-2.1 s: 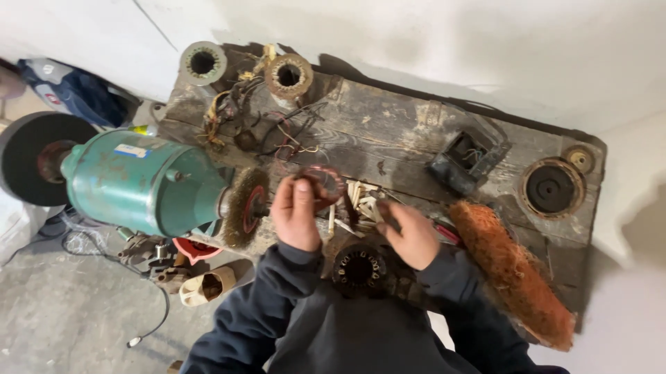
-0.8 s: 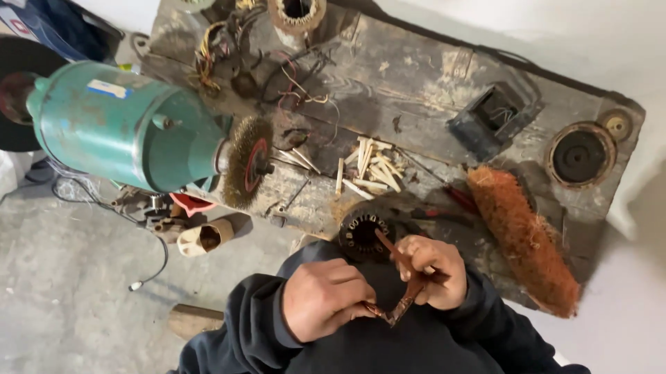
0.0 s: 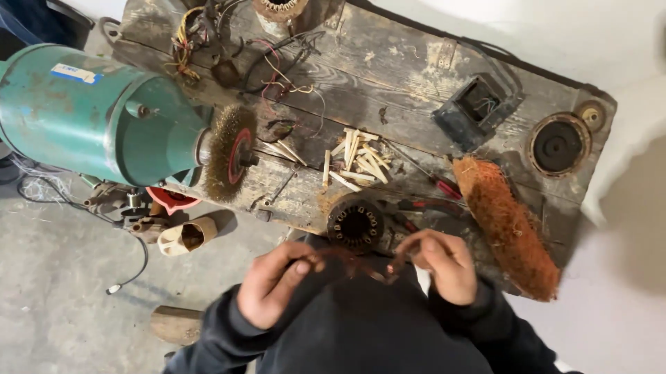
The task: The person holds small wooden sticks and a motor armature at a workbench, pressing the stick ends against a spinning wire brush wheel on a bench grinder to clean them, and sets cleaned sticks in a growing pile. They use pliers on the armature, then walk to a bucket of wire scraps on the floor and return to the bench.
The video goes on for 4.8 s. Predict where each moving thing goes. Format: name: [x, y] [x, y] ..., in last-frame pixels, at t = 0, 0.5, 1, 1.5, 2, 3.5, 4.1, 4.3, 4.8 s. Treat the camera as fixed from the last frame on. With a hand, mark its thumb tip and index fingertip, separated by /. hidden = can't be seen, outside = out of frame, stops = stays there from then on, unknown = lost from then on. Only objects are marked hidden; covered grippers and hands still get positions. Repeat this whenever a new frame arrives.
copper wire coil: [375, 270] [350, 263] [313, 280] [234, 254] [246, 249] [319, 210] [356, 192] [348, 208] [314, 261]
left hand: [302, 263]/[310, 254] [288, 248]/[292, 240] [313, 280]/[329, 281] [247, 268]/[254, 264] [261, 265]/[264, 249] [304, 220]/[305, 218] [323, 197]/[345, 184] [314, 234]/[341, 204] [298, 286]/[322, 294]
right hand: [427, 241]/[405, 249] [394, 241]/[378, 241] [338, 263]/[329, 254] [277, 274]/[264, 267] [279, 237]/[263, 207] [361, 208]/[350, 216] [403, 233]/[390, 234] [417, 237]/[397, 246] [327, 232]/[328, 228]

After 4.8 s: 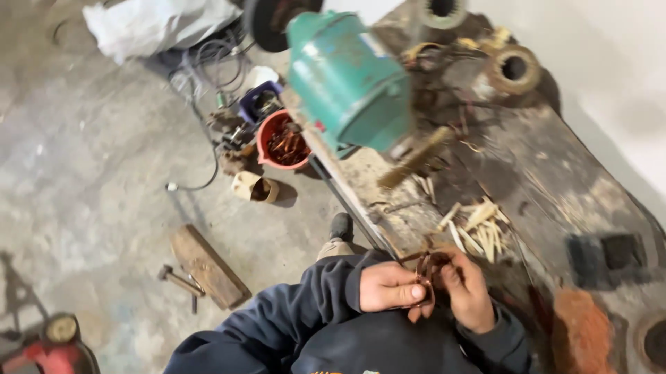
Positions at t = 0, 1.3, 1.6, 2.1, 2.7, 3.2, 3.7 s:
copper wire coil: [424, 280] [262, 179] hidden hidden hidden hidden hidden
left hand: [420, 292]/[421, 312] [253, 178]/[262, 184] [267, 160]/[256, 158] [258, 244]/[258, 240] [196, 261]/[196, 261] [194, 249]/[197, 249] [188, 220]/[189, 219]
right hand: [448, 266]/[435, 263] [317, 250]/[323, 237] [338, 257]/[344, 247] [297, 222]/[301, 212] [311, 157]/[302, 146] [325, 156]/[320, 147] [339, 199]/[336, 189]

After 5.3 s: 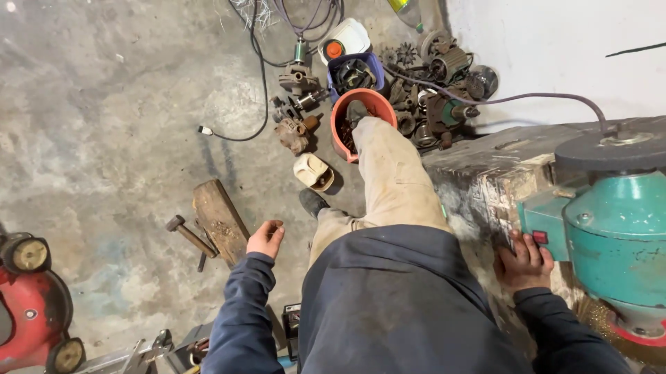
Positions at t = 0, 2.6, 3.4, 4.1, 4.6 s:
left hand: [281, 229]/[278, 224] [301, 204]/[304, 199] [295, 208]/[297, 204] [293, 214]/[294, 209] [292, 195]/[292, 191]
right hand: [498, 254]/[502, 251] [482, 323]/[485, 316] [476, 293]/[481, 284] [487, 272]/[495, 262] [488, 268]/[496, 260]

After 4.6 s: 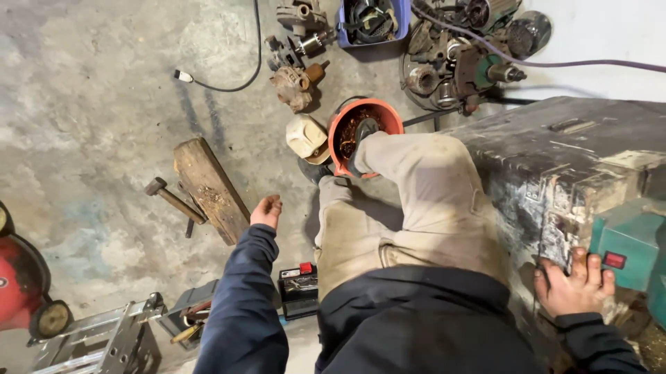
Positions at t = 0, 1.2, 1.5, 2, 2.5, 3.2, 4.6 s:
red bucket of copper scraps: [364, 135] [364, 135] [364, 135] [364, 135] [364, 135] [364, 135] [370, 99]
left hand: [280, 202]/[280, 197] [281, 205]/[281, 199] [284, 196]/[284, 189] [305, 189]/[305, 177] [415, 255]/[418, 242] [375, 212]/[369, 200] [326, 116]/[315, 117]
right hand: [539, 273]/[549, 262] [527, 248]/[530, 242] [522, 243]/[525, 234] [537, 254]/[544, 239] outside [556, 311]/[537, 305] [399, 131]/[394, 137]

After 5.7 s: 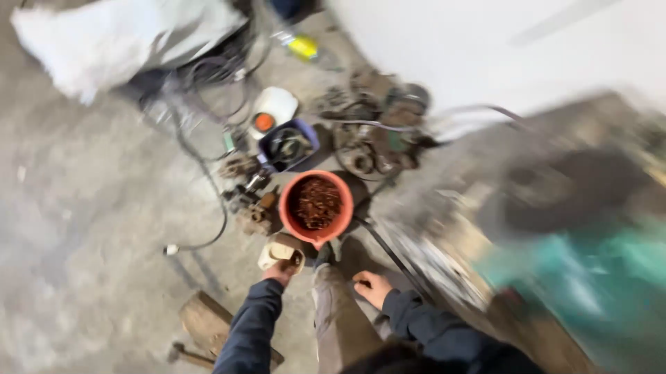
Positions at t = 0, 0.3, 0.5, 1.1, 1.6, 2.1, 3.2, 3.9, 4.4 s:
red and black pliers: [525, 332] [525, 332] [525, 332] [525, 332] [525, 340] outside [593, 371] outside [489, 370]
dark slotted motor stator: outside outside outside [566, 359] [577, 363] outside outside outside outside
left hand: [294, 269]/[290, 262] [268, 231]/[267, 221] [360, 254]/[362, 236] outside outside outside outside outside outside
right hand: [354, 288]/[352, 279] [401, 328]/[396, 310] [471, 360]/[468, 336] outside outside outside outside outside outside

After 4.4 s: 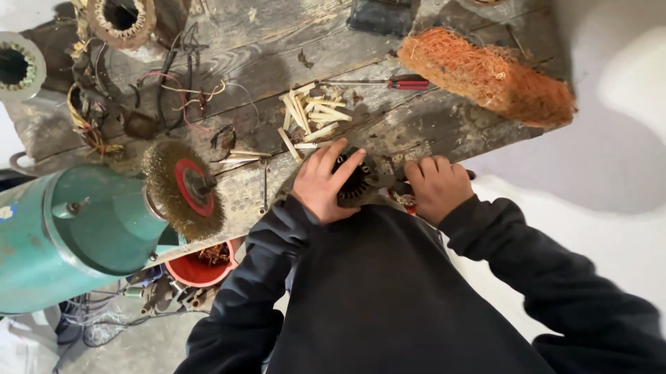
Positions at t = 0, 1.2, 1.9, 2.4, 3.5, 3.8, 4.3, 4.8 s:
red and black pliers: [406, 190] [395, 170] [406, 143] [391, 139] [391, 149] [391, 149] [409, 174] [407, 169]
left hand: [357, 210]/[362, 151] [379, 197]/[356, 143] [340, 154]/[331, 135] [378, 208]/[346, 144] [336, 157]/[306, 126] [375, 203]/[339, 151] [383, 213]/[375, 163] [368, 191]/[330, 141]
right hand: [415, 183]/[410, 162] [424, 154]/[406, 133] [434, 136]/[410, 109] [407, 130]/[383, 112] [411, 136]/[388, 118] [401, 138]/[383, 125] [423, 161]/[411, 148] [424, 156]/[406, 134]

